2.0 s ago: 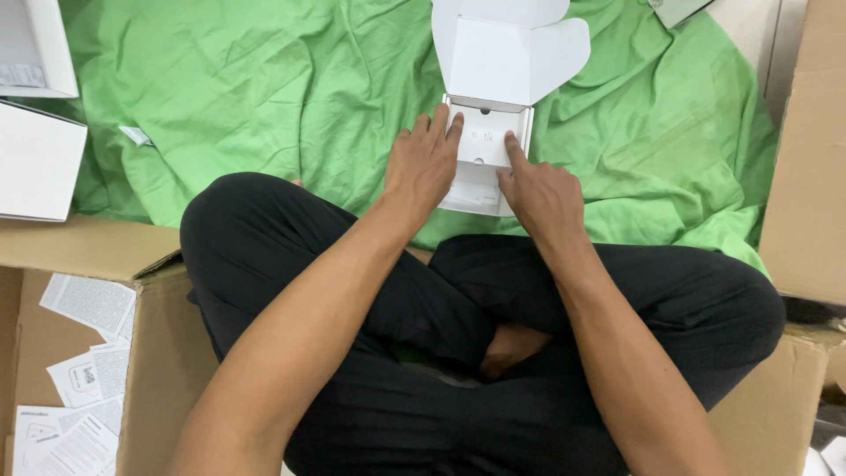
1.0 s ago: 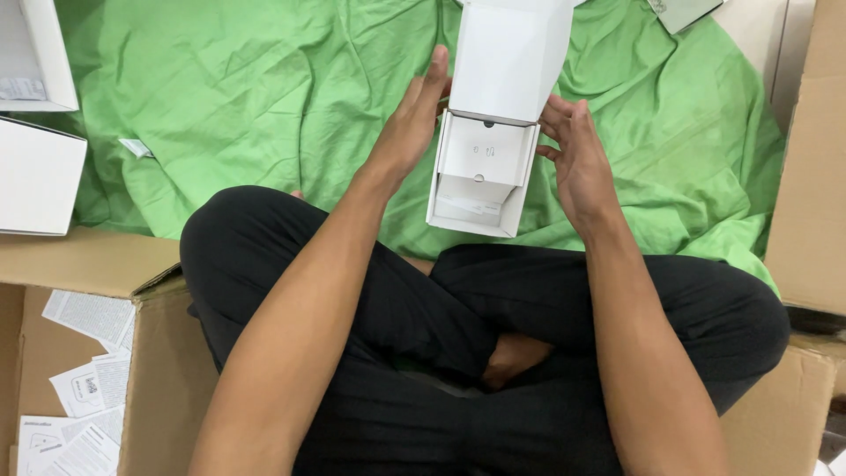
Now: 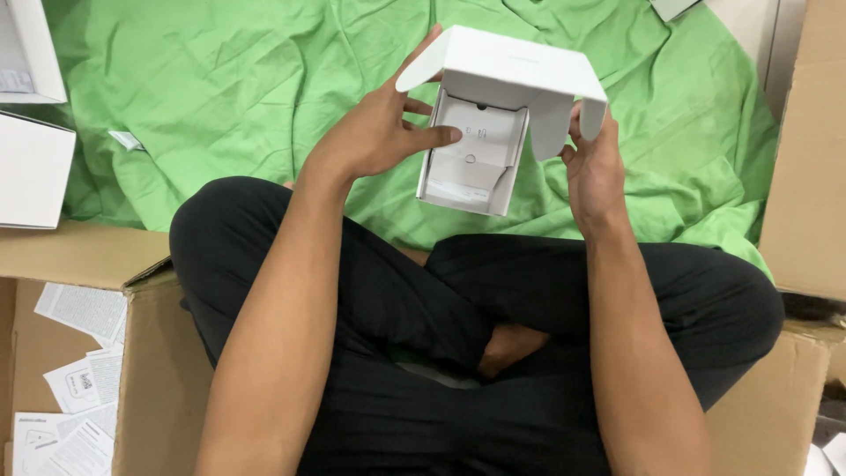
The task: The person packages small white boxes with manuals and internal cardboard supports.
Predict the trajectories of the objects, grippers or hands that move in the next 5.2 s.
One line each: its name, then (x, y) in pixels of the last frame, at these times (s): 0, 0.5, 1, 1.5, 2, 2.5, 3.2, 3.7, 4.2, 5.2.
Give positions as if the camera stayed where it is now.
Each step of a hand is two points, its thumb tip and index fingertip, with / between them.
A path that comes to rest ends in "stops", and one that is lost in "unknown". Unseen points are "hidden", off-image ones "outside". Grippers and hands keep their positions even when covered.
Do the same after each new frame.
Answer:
white JioVoiceBox box with cardboard insert: (478, 139) (489, 142) (488, 143) (487, 151) (480, 159) (478, 164) (485, 132) (495, 96) (500, 95) (493, 91)
left hand: (462, 141)/(441, 43) (453, 169)/(464, 72) (454, 160)/(466, 80) (390, 123)/(404, 92) (440, 190)/(399, 160) (439, 215)/(382, 211) (471, 142)/(415, 142) (465, 158)/(427, 95) (461, 118)/(441, 102) (452, 119)/(431, 91)
right hand: (605, 110)/(574, 114) (590, 102)/(543, 99) (591, 100)/(540, 97) (584, 107)/(537, 104) (513, 204)/(530, 131) (493, 232)/(534, 131) (528, 147)/(544, 150) (582, 123)/(554, 135) (550, 134)/(555, 113) (551, 134)/(552, 115)

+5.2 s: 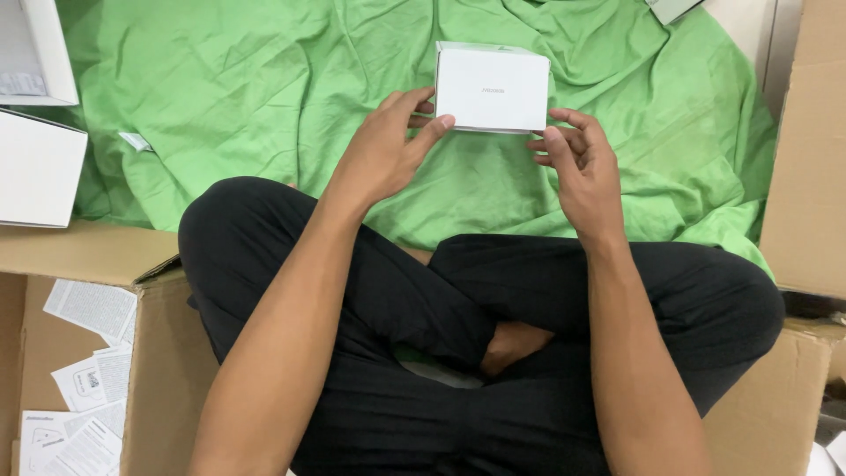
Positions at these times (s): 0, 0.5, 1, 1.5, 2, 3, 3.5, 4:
white JioVoiceBox box with cardboard insert: (492, 89) (487, 98) (480, 122) (499, 129) (488, 115) (478, 129) (469, 124) (501, 61)
left hand: (452, 116)/(431, 90) (444, 148)/(431, 93) (449, 183)/(429, 103) (469, 154)/(443, 101) (451, 105)/(431, 94) (441, 162)/(418, 119) (441, 149)/(420, 120) (436, 82)/(410, 49)
right hand: (550, 131)/(550, 112) (513, 163)/(555, 93) (499, 191)/(515, 147) (520, 169)/(532, 137) (551, 132)/(543, 145) (499, 184)/(518, 141) (503, 164)/(515, 126) (563, 106)/(543, 99)

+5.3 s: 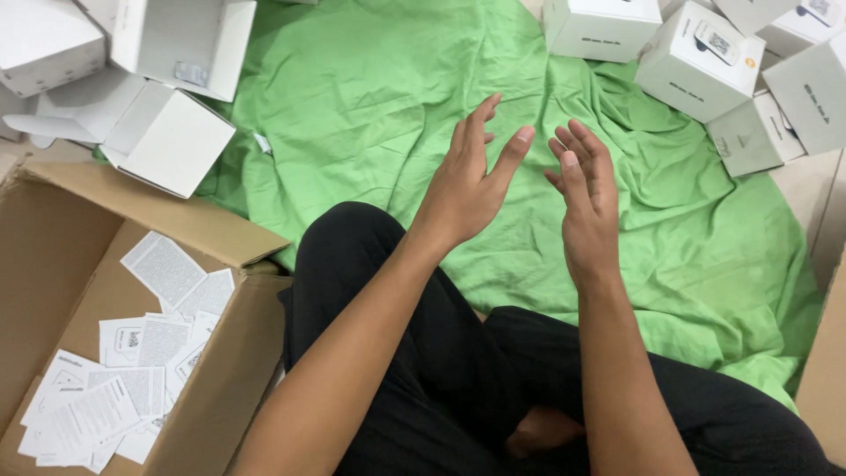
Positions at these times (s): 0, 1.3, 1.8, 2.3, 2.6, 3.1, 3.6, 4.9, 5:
empty white box with hinged lid: (169, 139) (192, 129) (135, 117) (208, 180) (209, 181) (30, 155) (164, 163) (168, 189) (169, 189)
left hand: (528, 137)/(493, 95) (99, 155)/(84, 141) outside (135, 268)/(103, 236) (186, 282)/(175, 262) (5, 245)/outside (140, 270)/(136, 233) outside outside
right hand: (571, 155)/(574, 122) (209, 201)/(217, 159) (221, 174)/(226, 148) (244, 177)/(202, 170) (209, 208)/(211, 170) (183, 213)/(198, 183) (182, 198)/(190, 171) (149, 254)/(165, 194) (144, 261)/(156, 192)

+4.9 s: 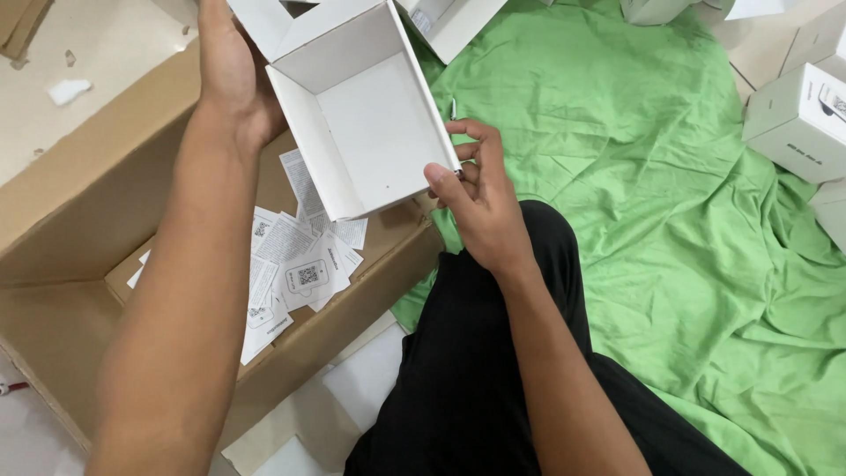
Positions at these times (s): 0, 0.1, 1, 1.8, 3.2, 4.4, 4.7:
empty white box with hinged lid: (364, 116) (370, 117) (694, 220) (656, 304) (660, 306) (668, 315) (668, 315)
left hand: outside outside (728, 134)/(715, 51) (670, 282)/(686, 251) (702, 288)/(683, 250) (754, 307)/(717, 238) (757, 277)/(722, 192)
right hand: (431, 170)/(450, 127) (440, 175)/(464, 124) (766, 338)/(753, 291) (699, 359)/(700, 347) (737, 368)/(746, 362) (779, 375)/(804, 355) (789, 336)/(825, 313)

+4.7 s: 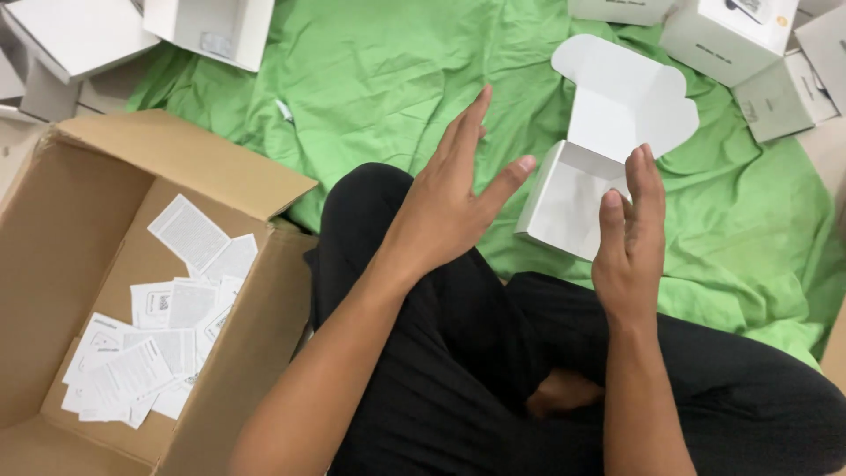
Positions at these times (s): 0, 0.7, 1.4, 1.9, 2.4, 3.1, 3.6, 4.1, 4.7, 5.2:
JioVoiceBox manual with QR code: hidden hidden (139, 381) (197, 352) (181, 347) (135, 292) (114, 300) (123, 252) (126, 259) (125, 269)
folded leaflet with dense text: hidden hidden hidden hidden hidden hidden hidden (178, 337) (196, 308) (198, 305)
left hand: (532, 163)/(479, 86) (188, 245)/(105, 178) (74, 338)/(22, 307) (212, 364)/(170, 332) (175, 354)/(165, 341) (127, 316)/(98, 279) (114, 311)/(138, 286) (48, 340)/(48, 333) (177, 357)/(101, 331) (175, 355)/(107, 311)
right hand: (611, 195)/(637, 152) (267, 216)/(274, 125) (175, 281)/(154, 232) (172, 280)/(157, 236) (178, 278)/(165, 245) (202, 282)/(201, 272) (172, 288)/(157, 241) (187, 261)/(184, 250) (191, 263)/(185, 238) (188, 270)/(184, 246)

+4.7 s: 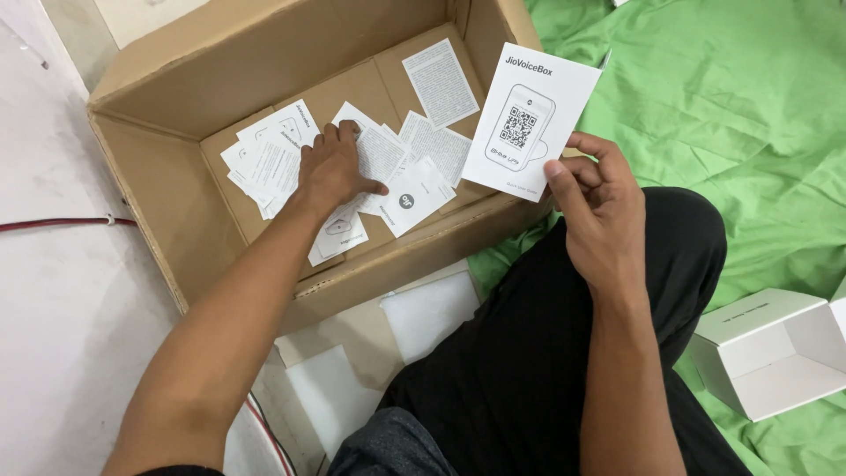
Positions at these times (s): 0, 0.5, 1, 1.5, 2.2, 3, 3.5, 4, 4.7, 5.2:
JioVoiceBox manual with QR code: (526, 123) (517, 129) (513, 135) (534, 123) (632, 221) hidden hidden hidden hidden hidden
Jio logo warranty card: (411, 198) (411, 198) (412, 201) (423, 124) (643, 154) outside outside outside outside outside
folded leaflet with dense text: (375, 159) (381, 159) (368, 167) (351, 177) (379, 149) stops
left hand: (387, 199)/(355, 131) (391, 197)/(382, 123) (409, 204)/(424, 161) (406, 107)/(397, 83) (588, 176)/(581, 145) (845, 383)/(843, 357) outside (845, 406)/outside (834, 398)/(840, 369) outside
right hand: (554, 166)/(559, 140) (545, 169)/(551, 145) (542, 175)/(548, 151) (560, 161)/(564, 141) (650, 220)/(674, 180) outside outside outside outside outside

